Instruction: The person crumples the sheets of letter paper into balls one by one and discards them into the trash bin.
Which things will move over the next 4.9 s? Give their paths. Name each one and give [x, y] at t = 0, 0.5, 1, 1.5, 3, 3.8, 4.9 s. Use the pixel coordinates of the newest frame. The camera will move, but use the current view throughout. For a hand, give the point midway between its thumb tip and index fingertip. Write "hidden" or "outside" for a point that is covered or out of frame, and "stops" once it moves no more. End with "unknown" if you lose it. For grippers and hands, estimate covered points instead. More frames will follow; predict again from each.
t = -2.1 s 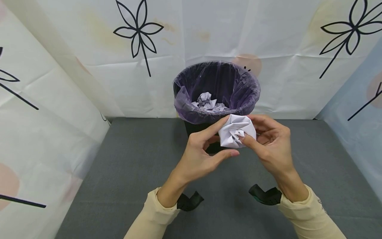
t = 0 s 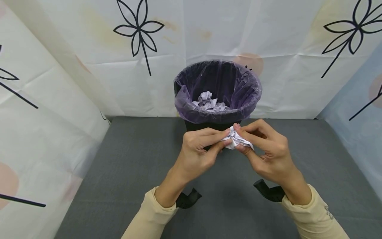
crumpled white paper ball: [236, 138] [234, 141] [233, 139] [236, 137] [234, 128] [234, 129] [236, 137]
right hand: [236, 138] [245, 148] [241, 144] [239, 141] [237, 129] [242, 131] [240, 137]

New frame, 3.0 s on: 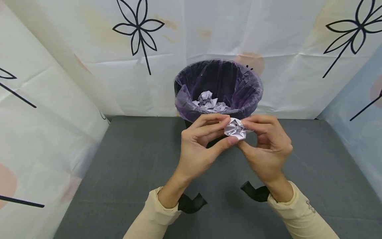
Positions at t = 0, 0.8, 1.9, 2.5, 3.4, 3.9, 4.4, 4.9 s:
crumpled white paper ball: [235, 129] [235, 130] [237, 138] [237, 143] [236, 132] [230, 135] [231, 130] [227, 102]
left hand: [231, 132] [230, 134] [227, 140] [230, 144] [226, 132] [225, 134] [224, 129] [216, 106]
right hand: [238, 130] [243, 132] [241, 138] [246, 145] [237, 136] [230, 141] [230, 137] [229, 107]

